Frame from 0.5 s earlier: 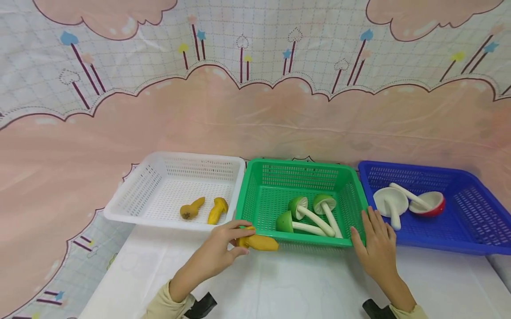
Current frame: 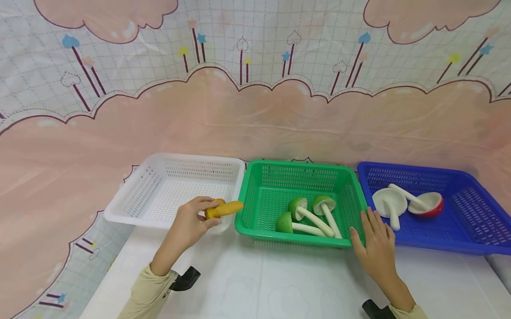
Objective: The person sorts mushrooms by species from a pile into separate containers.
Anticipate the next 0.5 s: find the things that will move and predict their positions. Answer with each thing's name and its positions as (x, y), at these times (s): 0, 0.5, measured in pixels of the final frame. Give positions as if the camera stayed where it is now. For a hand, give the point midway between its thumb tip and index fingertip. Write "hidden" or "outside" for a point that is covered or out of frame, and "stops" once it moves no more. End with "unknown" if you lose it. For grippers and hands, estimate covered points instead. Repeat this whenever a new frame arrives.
yellow mushroom: (224, 209) (209, 196)
left hand: (215, 213) (203, 202)

